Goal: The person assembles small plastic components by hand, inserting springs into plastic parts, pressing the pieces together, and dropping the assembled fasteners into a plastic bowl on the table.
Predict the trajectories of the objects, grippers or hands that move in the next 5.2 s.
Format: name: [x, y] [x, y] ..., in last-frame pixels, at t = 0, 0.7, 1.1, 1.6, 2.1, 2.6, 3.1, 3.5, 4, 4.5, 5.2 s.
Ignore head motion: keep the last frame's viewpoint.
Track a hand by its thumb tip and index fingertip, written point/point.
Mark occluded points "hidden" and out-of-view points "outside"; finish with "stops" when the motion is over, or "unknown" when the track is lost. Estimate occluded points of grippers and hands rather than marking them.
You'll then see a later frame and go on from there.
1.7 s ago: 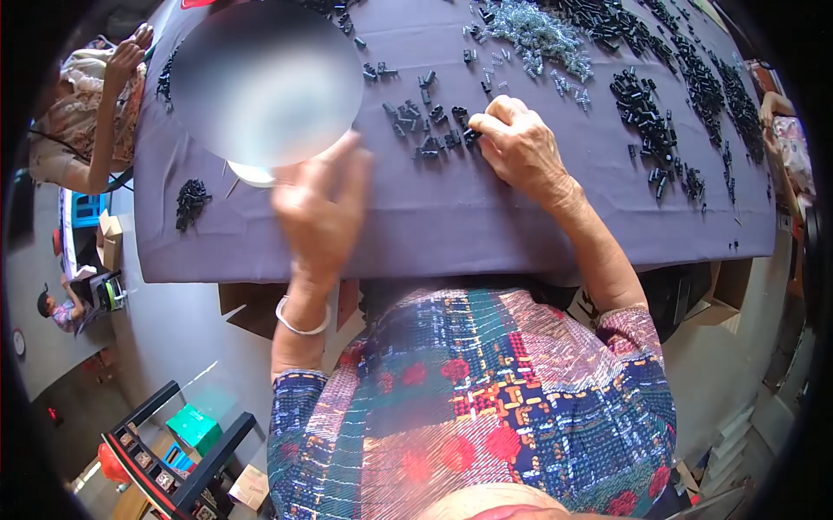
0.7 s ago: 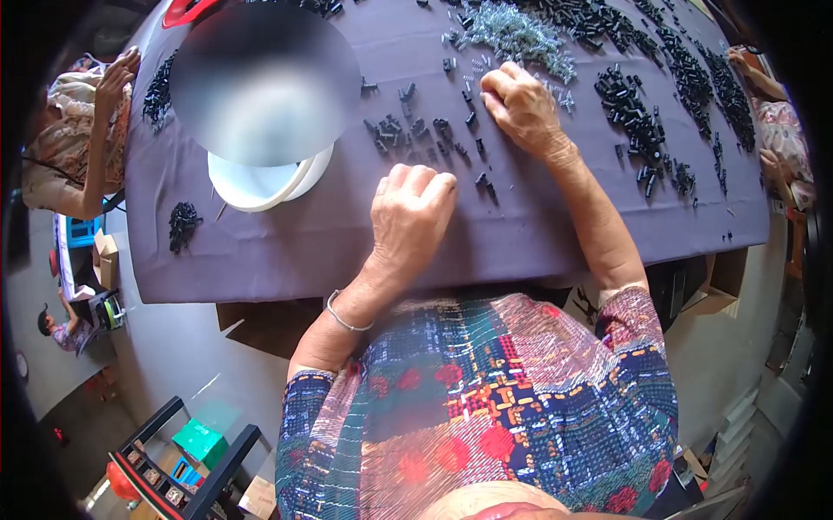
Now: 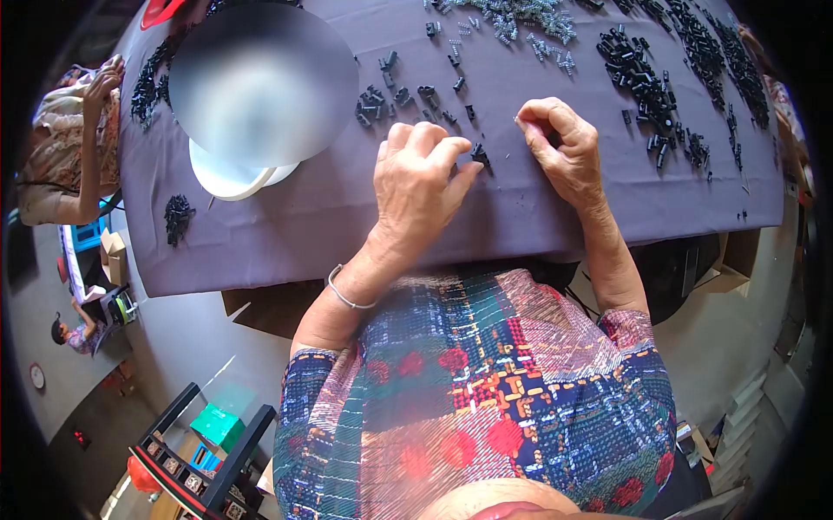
black plastic fastener sleeve: hidden [428, 90] [429, 130] [428, 159] [426, 191] [456, 204] [449, 206] [447, 207] [450, 239] [424, 221] [437, 209]
black plastic fastener plunger: hidden [447, 165] [447, 165] [447, 165] [447, 165] [447, 165] [447, 165] [447, 165] [447, 165] [451, 178] [458, 200]
small metal spring: [517, 120] [515, 118] [514, 120] [516, 118] [483, 177] [459, 202] hidden hidden hidden hidden hidden
left hand: [470, 167]/[463, 149] [421, 94]/[419, 83] [429, 139]/[433, 112] [419, 193]/[422, 178] [410, 190]/[411, 183] [437, 206]/[438, 194] [433, 203]/[439, 195] [428, 208]/[437, 202] [439, 238]/[452, 235] [412, 224]/[425, 219] [426, 216]/[439, 209]
right hand: [525, 125]/[522, 113] [523, 124]/[523, 114] [523, 124]/[523, 114] [526, 121]/[524, 113] [496, 179]/[494, 170] [473, 208]/[465, 190] [468, 211]/[447, 198] [459, 221]/[446, 196] [463, 241]/[448, 226] [449, 175]/[439, 162] [464, 201]/[460, 186]

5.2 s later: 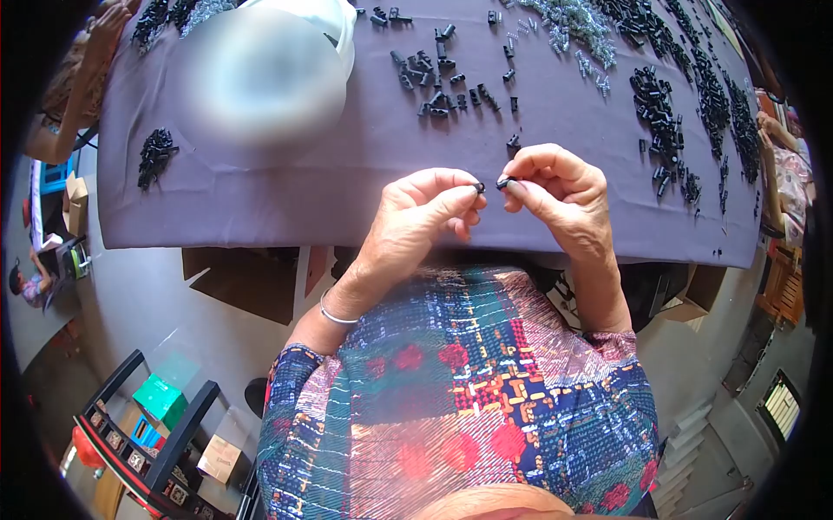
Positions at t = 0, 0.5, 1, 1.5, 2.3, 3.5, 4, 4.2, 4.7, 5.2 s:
black plastic fastener sleeve: [479, 187] [492, 196] [489, 196] [477, 197] [488, 178] [483, 187] [493, 182] [497, 184] [412, 157] hidden
black plastic fastener plunger: [502, 183] [511, 197] [502, 198] [489, 198] [493, 174] [489, 181] [500, 178] [502, 181] hidden hidden
left hand: [469, 192]/[478, 188] [487, 203]/[491, 190] [487, 205]/[488, 190] [477, 205]/[479, 192] [465, 180]/[478, 172] [470, 173]/[479, 177] [467, 178]/[477, 174] [471, 181]/[482, 181] [409, 168]/[398, 150] [328, 86]/[321, 67]
right hand: [511, 185]/[509, 169] [521, 206]/[524, 191] [515, 206]/[518, 195] [503, 205]/[504, 201] [484, 195]/[496, 158] [474, 200]/[495, 169] [481, 189]/[506, 170] [483, 190]/[506, 180] [522, 167]/[525, 140] [483, 112]/[485, 97]

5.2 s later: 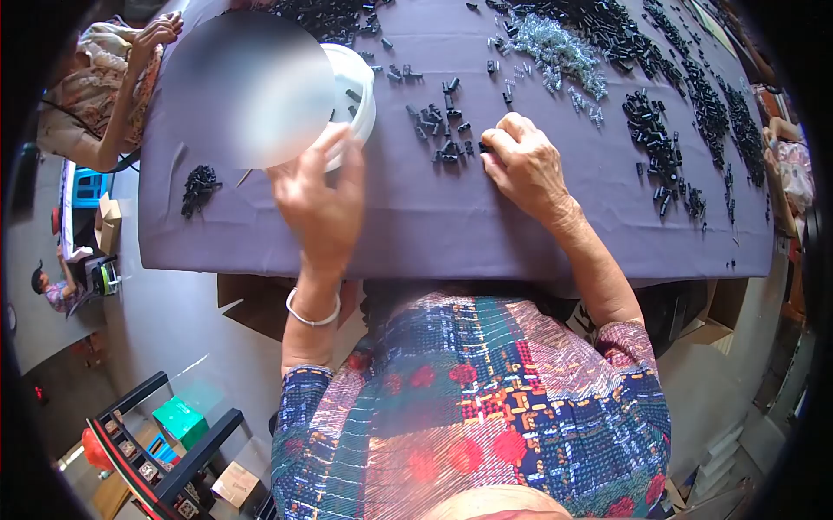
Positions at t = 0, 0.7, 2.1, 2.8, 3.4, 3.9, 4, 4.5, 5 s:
black plastic fastener sleeve: [484, 147] [493, 195] [475, 202] [487, 214] [471, 204] [471, 204] [474, 203] [490, 210] [490, 212]
black plastic fastener plunger: [486, 139] [486, 139] [486, 139] [486, 139] [486, 142] [497, 181] [495, 194] [504, 209] [497, 209]
small metal spring: hidden hidden [528, 88] [494, 211] hidden hidden hidden hidden hidden
left hand: [355, 139]/[348, 124] [475, 197]/[475, 185] [468, 206]/[470, 200] [481, 222]/[484, 208] [459, 206]/[471, 202] [459, 208]/[471, 202] [463, 208]/[472, 202] [480, 215]/[489, 208] [480, 217]/[484, 207]
right hand: [487, 155]/[488, 141] [506, 208]/[504, 190] [530, 99]/[531, 93] [512, 218]/[503, 204] [496, 149]/[493, 142] [500, 181]/[498, 172] [502, 195]/[502, 183] [511, 218]/[516, 203] [504, 216]/[508, 203]

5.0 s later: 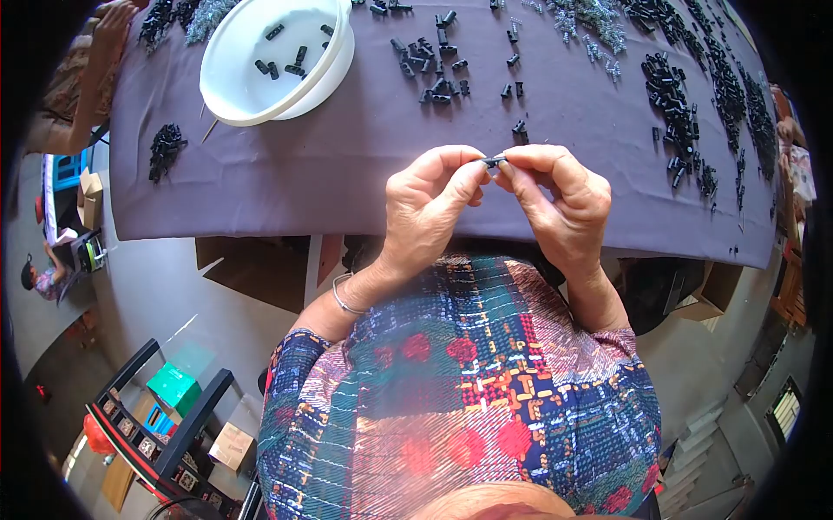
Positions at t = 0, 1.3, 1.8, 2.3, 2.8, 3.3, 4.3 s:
left hand: [477, 169]/[482, 157] [459, 158]/[480, 153] [478, 155]/[488, 159] [460, 151]/[476, 150] [455, 155]/[472, 156] [478, 177]/[480, 171] [419, 118]/[415, 96]
right hand: [506, 169]/[512, 154] [487, 174]/[496, 138] [484, 177]/[497, 133] [476, 182]/[495, 144] [474, 173]/[495, 155] [473, 187]/[487, 178] [515, 41]/[519, 30]

